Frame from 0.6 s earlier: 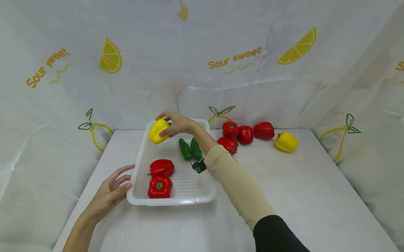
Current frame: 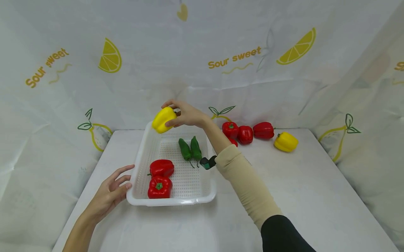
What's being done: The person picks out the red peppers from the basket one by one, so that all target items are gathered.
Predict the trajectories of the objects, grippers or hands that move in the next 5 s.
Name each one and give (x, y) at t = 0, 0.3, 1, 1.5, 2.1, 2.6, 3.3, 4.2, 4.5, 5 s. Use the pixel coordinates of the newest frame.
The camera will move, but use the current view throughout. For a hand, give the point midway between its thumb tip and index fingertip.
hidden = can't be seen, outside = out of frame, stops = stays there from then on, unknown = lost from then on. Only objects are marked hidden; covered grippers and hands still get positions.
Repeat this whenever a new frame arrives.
yellow bell pepper: (164, 120) (172, 115) (192, 108) (211, 105) (238, 110) (254, 119) (263, 134) (262, 143) stops
right hand: (168, 117) (177, 112) (198, 106) (217, 103) (245, 108) (262, 116) (270, 132) (268, 141) stops

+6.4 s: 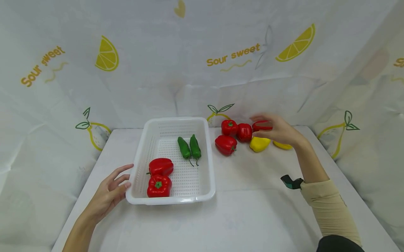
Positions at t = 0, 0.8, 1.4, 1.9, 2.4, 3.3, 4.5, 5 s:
right hand: (257, 128) (239, 125) (212, 130) (189, 132) (169, 138) (151, 150) (159, 166) (161, 168)

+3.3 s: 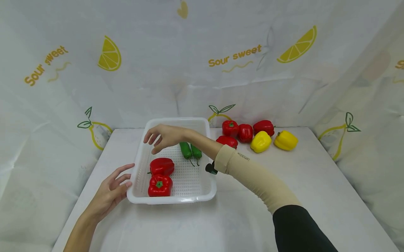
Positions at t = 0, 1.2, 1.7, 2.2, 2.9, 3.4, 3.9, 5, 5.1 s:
elongated red bell pepper: (162, 167) (162, 167) (162, 167) (162, 167) (161, 156) (163, 144) (171, 132) (211, 116) (214, 117)
right hand: (152, 150) (160, 166) (162, 168) (163, 168) (163, 155) (167, 142) (177, 129) (220, 115) (224, 115)

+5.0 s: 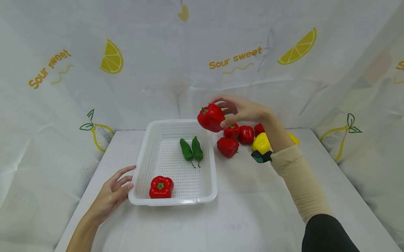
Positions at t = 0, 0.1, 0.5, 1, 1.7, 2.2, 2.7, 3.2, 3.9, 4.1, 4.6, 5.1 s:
elongated red bell pepper: (211, 118) (215, 118) (232, 123) (244, 132) (250, 144) (251, 150) (250, 154) (250, 155) (249, 155) stops
right hand: (221, 116) (225, 116) (242, 121) (254, 131) (259, 143) (260, 148) (258, 150) (257, 152) (258, 152) (258, 152) (259, 147) (258, 143)

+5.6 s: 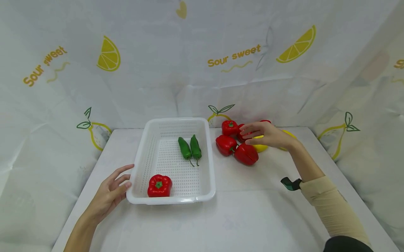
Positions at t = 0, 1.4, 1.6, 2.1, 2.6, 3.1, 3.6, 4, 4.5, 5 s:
right hand: (249, 138) (217, 136) (212, 139) (199, 145) (184, 151) (166, 159) (157, 169) (157, 177) (155, 177) (158, 182)

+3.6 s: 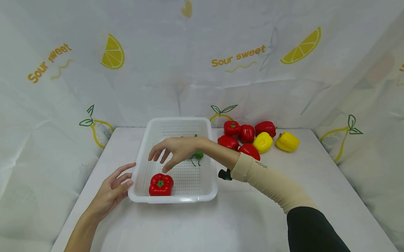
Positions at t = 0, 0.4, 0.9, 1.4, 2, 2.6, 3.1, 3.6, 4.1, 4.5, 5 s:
blocky red bell pepper: (161, 185) (161, 185) (161, 185) (161, 185) (160, 185) (157, 179) (157, 164) (164, 152) (177, 139) (191, 130) (214, 127)
right hand: (160, 168) (159, 177) (157, 176) (160, 181) (165, 186) (162, 179) (163, 165) (171, 152) (184, 138) (199, 129) (223, 128)

